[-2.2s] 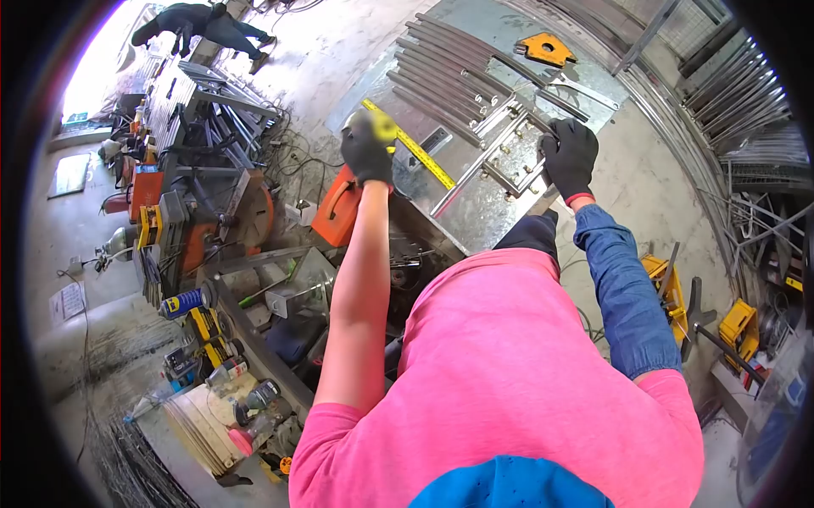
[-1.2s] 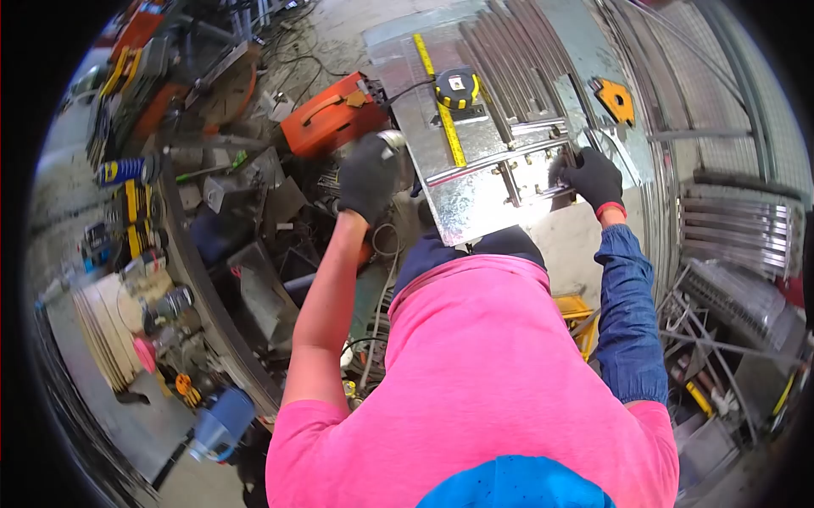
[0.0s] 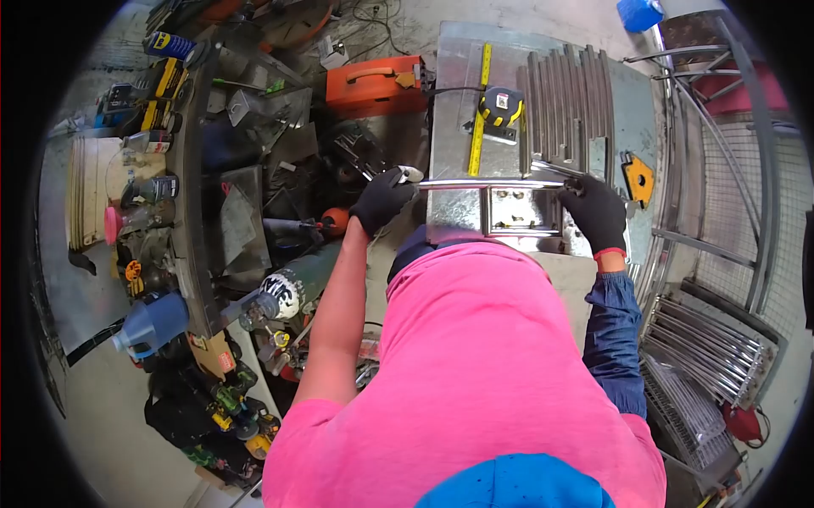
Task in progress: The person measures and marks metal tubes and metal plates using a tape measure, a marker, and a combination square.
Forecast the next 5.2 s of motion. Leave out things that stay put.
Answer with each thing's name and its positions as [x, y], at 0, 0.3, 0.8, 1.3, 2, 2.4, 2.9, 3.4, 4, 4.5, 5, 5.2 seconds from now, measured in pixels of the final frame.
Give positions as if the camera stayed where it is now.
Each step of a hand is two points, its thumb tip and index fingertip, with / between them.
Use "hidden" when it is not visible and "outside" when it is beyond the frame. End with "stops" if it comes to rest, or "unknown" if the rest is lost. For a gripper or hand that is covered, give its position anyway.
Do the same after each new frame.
black and yellow tape measure: [501, 107] [499, 106] [562, 115] [634, 167] [639, 182] stops
yellow measuring tape strip: [481, 110] [481, 110] [465, 104] [346, 122] [391, 146] [436, 152] [431, 168] [421, 206] [421, 206] [414, 213] [398, 210] [411, 197]
welded steel tube frame: [502, 198] [503, 197] [503, 197] [503, 197] [484, 180] [486, 182] [487, 184] [487, 176] [489, 180] [484, 186] [491, 198] [490, 195]
white marker with red label: hidden hidden hidden [364, 170] [383, 200] [411, 184] [407, 193] [391, 241] [394, 241] [383, 247] [339, 227] [347, 216]
left hand: [414, 189]/[418, 181] [469, 153]/[449, 147] [453, 144]/[445, 149] [361, 174]/[363, 179] [389, 208]/[386, 206] [423, 197]/[422, 189] [421, 210]/[424, 202] [404, 262]/[409, 243] [410, 261]/[412, 241] [395, 263]/[397, 248] [337, 234]/[339, 225] [344, 209]/[348, 202]
right hand: [561, 193]/[575, 187] [499, 123]/[506, 74] [558, 130]/[578, 98] [631, 173]/[656, 160] [444, 173]/[433, 153] [444, 160]/[436, 148] [453, 169]/[437, 161] [453, 147]/[438, 137] [451, 126]/[437, 137] [449, 138]/[438, 149] [498, 176]/[496, 163] [474, 211]/[456, 220]

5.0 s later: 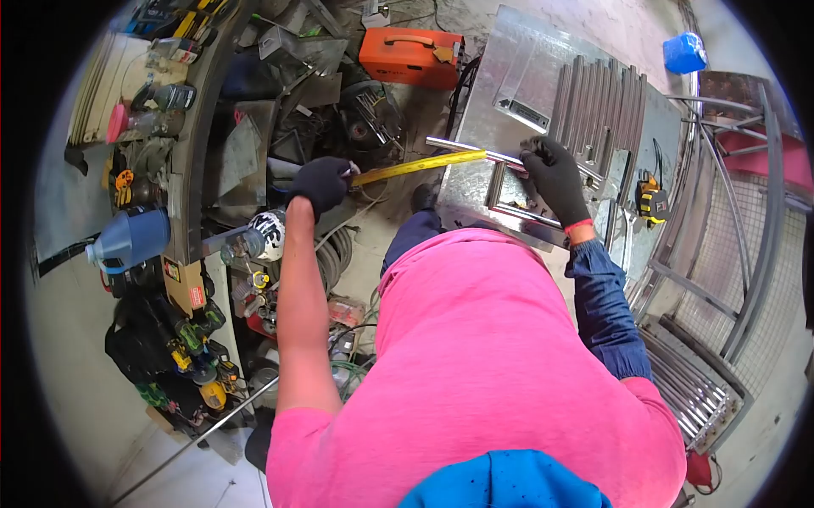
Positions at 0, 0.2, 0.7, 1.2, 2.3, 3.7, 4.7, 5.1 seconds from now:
yellow measuring tape strip: [417, 165] [433, 157] [458, 164] [472, 160] [478, 166] [467, 156] [464, 155] [460, 148]
white marker with red label: [351, 170] [362, 161] [390, 140] [405, 143] [413, 144] [410, 144] [406, 118] [413, 124]
left hand: [348, 176]/[351, 169] [361, 153]/[365, 148] [384, 147]/[390, 141] [407, 156]/[415, 139] [415, 156]/[419, 144] [405, 152]/[417, 141] [406, 125]/[412, 106] [423, 129]/[430, 118]
right hand: [525, 155]/[525, 143] [500, 178]/[480, 184] [449, 152]/[428, 151] [452, 149]/[435, 154] [447, 149]/[432, 154] [514, 176]/[514, 163] [511, 178]/[508, 159] [509, 178]/[507, 159]

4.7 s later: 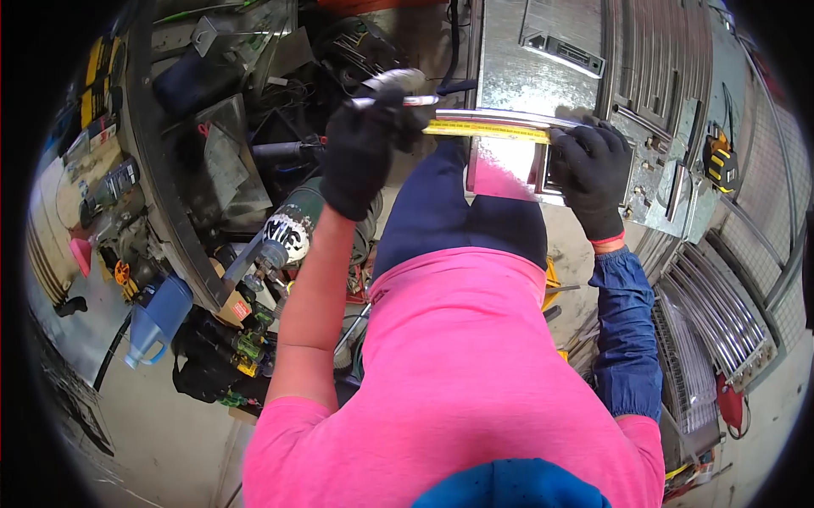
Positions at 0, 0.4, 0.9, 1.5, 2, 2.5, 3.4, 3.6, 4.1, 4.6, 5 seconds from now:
white marker with red label: [397, 102] [410, 112] [416, 96] [411, 94] [412, 97] [417, 87] [419, 89] [419, 88] [422, 85] [422, 94] [420, 92]
left hand: [400, 113]/[400, 81] [427, 119]/[432, 94] [440, 112]/[441, 102] [438, 106]/[440, 103] [431, 107]/[436, 99] [432, 92]/[436, 83] [431, 96]/[439, 88] [433, 97]/[443, 86] [434, 93]/[443, 89] [440, 109]/[446, 99] [439, 108]/[444, 96]

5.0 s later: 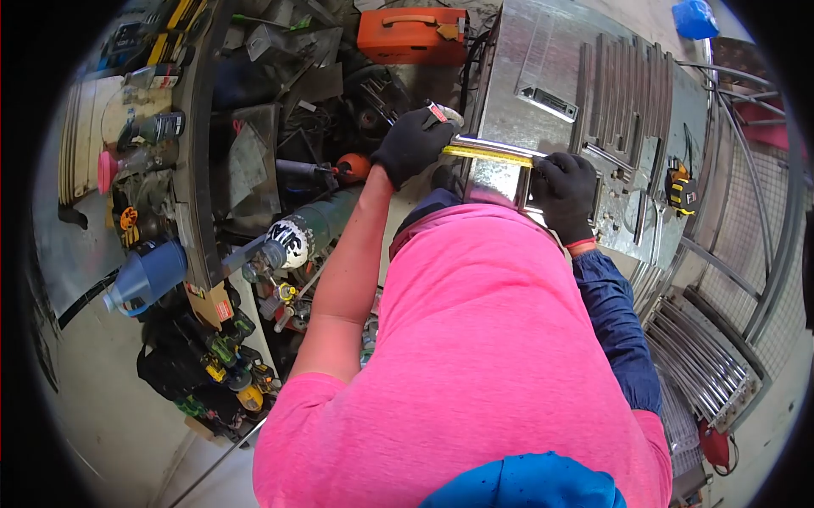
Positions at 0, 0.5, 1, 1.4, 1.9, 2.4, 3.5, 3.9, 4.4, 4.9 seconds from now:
yellow measuring tape strip: [490, 155] [491, 155] [489, 155] [487, 153] [456, 139] [420, 168] [460, 205] [458, 218] stops
welded steel tube frame: [528, 168] [528, 167] [527, 168] [526, 167] [516, 185] [535, 172] [533, 179] stops
white marker with red label: [440, 116] [445, 118] [442, 119] [434, 113] [434, 142] [407, 165] [453, 141] [453, 152] stops
left hand: [452, 128]/[456, 123] [457, 131]/[457, 128] [455, 130]/[455, 126] [447, 128]/[452, 117] [444, 159]/[448, 144] [414, 169]/[410, 162] [470, 155]/[476, 152] [470, 165]/[470, 169] [467, 171]/[465, 170] [468, 173]/[468, 173]
right hand: [541, 176]/[539, 162] [542, 176]/[539, 162] [543, 176]/[540, 163] [542, 176]/[540, 162] [485, 135]/[471, 120] [492, 139]/[491, 123] [480, 138]/[468, 122] [478, 138]/[470, 125] stops

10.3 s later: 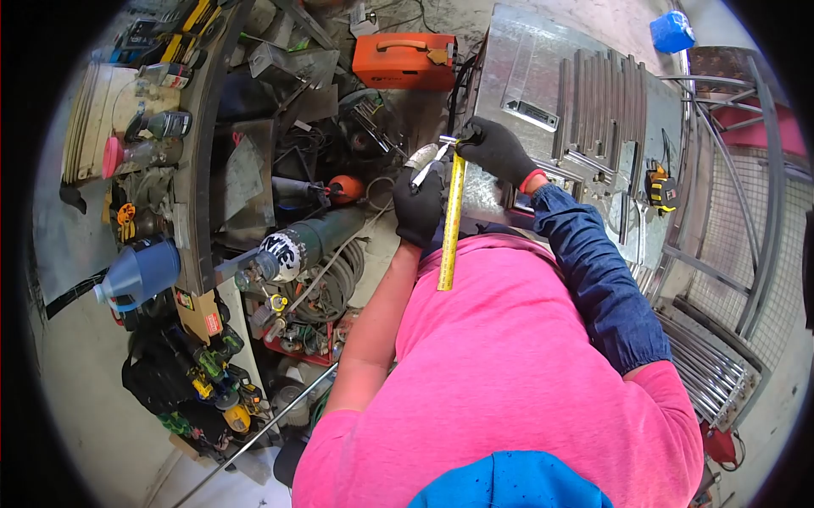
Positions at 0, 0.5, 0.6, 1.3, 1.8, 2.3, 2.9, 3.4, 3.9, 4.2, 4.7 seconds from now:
yellow measuring tape strip: [453, 218] [451, 219] [451, 220] [452, 218] [451, 219] [451, 219] [456, 219] [429, 220] [664, 146] [699, 185] [705, 192]
welded steel tube frame: [514, 177] [514, 177] [514, 178] [514, 178] [514, 178] [513, 179] [514, 176] [505, 174] [553, 142] [580, 165] [587, 162]
white marker with red label: [429, 168] [434, 167] [434, 168] [424, 133] [432, 112] [433, 111] [390, 104] [362, 153] [400, 88] [495, 48] [526, 41]
left hand: [435, 169]/[432, 151] [435, 171]/[434, 155] [437, 171]/[436, 155] [430, 130]/[432, 126] [438, 118]/[443, 113] [441, 109]/[439, 111] [387, 94]/[400, 96] [348, 148]/[364, 143] [400, 91]/[419, 75] [521, 52]/[535, 44] [569, 53]/[576, 49]
right hand: [462, 150]/[463, 138] [462, 150]/[463, 139] [461, 150]/[462, 140] [461, 150]/[464, 138] [462, 152]/[463, 136] [462, 151]/[462, 133] [464, 148]/[468, 138] [447, 140]/[449, 128] [568, 53]/[547, 54] [611, 66]/[588, 68] [631, 77]/[607, 75]

